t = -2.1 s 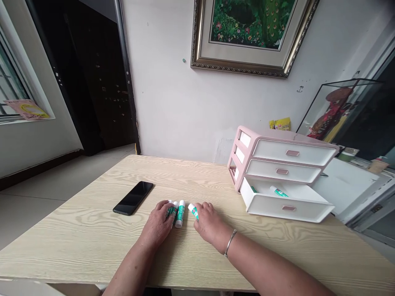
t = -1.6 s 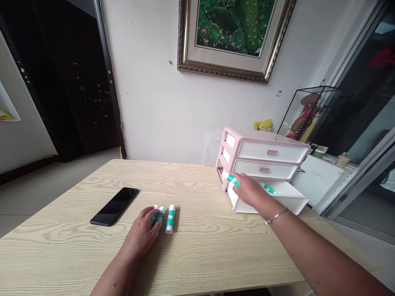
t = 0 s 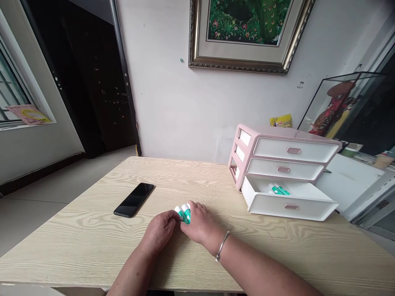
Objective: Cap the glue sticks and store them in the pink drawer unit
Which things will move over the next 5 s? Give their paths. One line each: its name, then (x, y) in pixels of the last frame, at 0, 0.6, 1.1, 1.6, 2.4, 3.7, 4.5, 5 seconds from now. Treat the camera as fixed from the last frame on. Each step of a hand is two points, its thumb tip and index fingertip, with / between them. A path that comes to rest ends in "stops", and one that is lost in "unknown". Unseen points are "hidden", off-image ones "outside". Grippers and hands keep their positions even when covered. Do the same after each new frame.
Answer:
white bottom drawer with pink handle: (290, 206) (290, 206) (290, 206) (290, 206) (291, 205) (276, 186) stops
green and white glue stick: (181, 215) (191, 214) (249, 178) (262, 188) hidden hidden hidden hidden
green and white glue stick: (186, 213) (195, 208) (252, 174) (264, 186) hidden hidden hidden hidden
left hand: (171, 221)/(180, 222) (172, 221)/(178, 223) (174, 220)/(178, 221) (173, 219)/(178, 221) (174, 221)/(177, 222) (177, 214)/(181, 213) (186, 174)/(178, 133) (182, 172)/(176, 137)
right hand: (182, 223)/(187, 208) (200, 224)/(196, 207) (258, 185)/(248, 171) (267, 192)/(261, 184) (283, 212)/(290, 213) unknown

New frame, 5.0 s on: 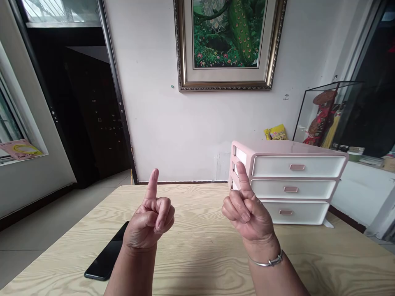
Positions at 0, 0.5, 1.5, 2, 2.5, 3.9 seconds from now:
left hand: (164, 218)/(157, 170) (169, 214)/(162, 166) (170, 216)/(168, 168) (172, 209)/(169, 168) (170, 206)/(165, 167) (169, 252)/(169, 260)
right hand: (244, 199)/(237, 164) (241, 197)/(235, 164) (241, 200)/(235, 166) (238, 195)/(234, 166) (243, 198)/(239, 165) (249, 215)/(249, 215)

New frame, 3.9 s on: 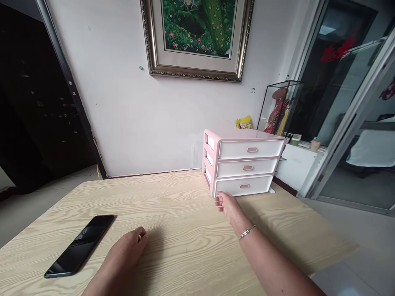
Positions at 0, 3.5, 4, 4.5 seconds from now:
green and white glue stick: hidden (234, 198) (238, 187) (162, 244)
green and white glue stick: hidden hidden (241, 182) (167, 231)
left hand: (145, 235)/(145, 241) (144, 234)/(145, 238) (144, 235)/(145, 237) (146, 226)/(145, 224)
right hand: (218, 193)/(217, 193) (233, 198)/(235, 192) (241, 196)/(237, 186) (156, 253)/(163, 238)

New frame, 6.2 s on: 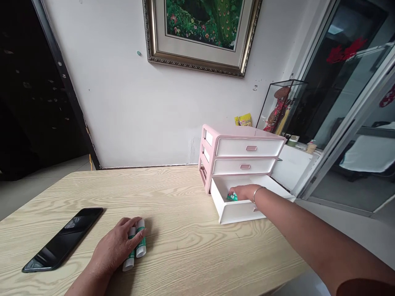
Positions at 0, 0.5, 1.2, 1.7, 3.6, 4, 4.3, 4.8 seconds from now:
green and white glue stick: hidden hidden (191, 230) (148, 245) (145, 243) stops
green and white glue stick: (233, 197) (218, 202) (186, 212) (152, 220) (154, 238) stops
green and white glue stick: hidden hidden hidden hidden hidden (233, 192) (237, 199) (196, 239)
green and white glue stick: hidden hidden hidden hidden (229, 199) (231, 185) (234, 183) (193, 220)
left hand: (143, 227)/(142, 221) (142, 228)/(142, 221) (142, 228)/(142, 219) (140, 229)/(142, 220) (143, 227)/(142, 221) (142, 227)/(142, 222) (136, 220)/(141, 221) (133, 225)/(134, 219)

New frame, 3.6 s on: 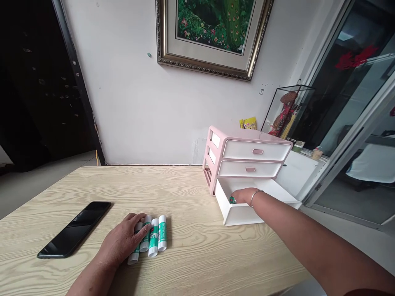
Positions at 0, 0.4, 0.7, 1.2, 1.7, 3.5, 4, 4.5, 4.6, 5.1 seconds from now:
green and white glue stick: hidden (238, 193) (245, 198) (204, 234) (193, 234) (171, 240) stops
green and white glue stick: (233, 200) (236, 186) (242, 183) (201, 217) (193, 220) (179, 228) stops
green and white glue stick: hidden hidden hidden hidden hidden hidden hidden (233, 192) (236, 191) (204, 221)
left hand: (149, 223)/(148, 216) (149, 222)/(148, 217) (143, 215)/(147, 217) (141, 220)/(141, 214) (141, 226)/(146, 215) (145, 224)/(145, 216) stops
right hand: (236, 208)/(237, 204) (239, 195)/(239, 191) (234, 197)/(234, 192) (194, 234)/(197, 225) (182, 229)/(186, 225) unknown

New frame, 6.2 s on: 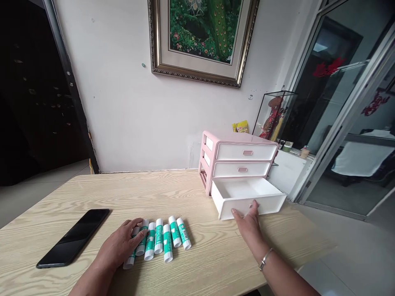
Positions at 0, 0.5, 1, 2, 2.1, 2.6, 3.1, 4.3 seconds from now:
white bottom drawer with pink handle: (252, 205) (239, 188) stops
green and white glue stick: (131, 252) (131, 252) (131, 252) (131, 249) (133, 242) (157, 210) (174, 224) (176, 231)
left hand: (144, 228)/(144, 222) (144, 228)/(144, 221) (132, 222)/(136, 223) (133, 244)/(129, 245) (133, 241)/(129, 243) (159, 212)/(160, 207) (179, 226)/(179, 218) (184, 232)/(177, 245)
right hand: (234, 207)/(253, 199) (224, 188)/(239, 182) (212, 197)/(219, 186) (184, 212)/(182, 204) (183, 212)/(182, 205) (183, 209)/(181, 203) (180, 208)/(176, 215) (182, 221)/(174, 227)

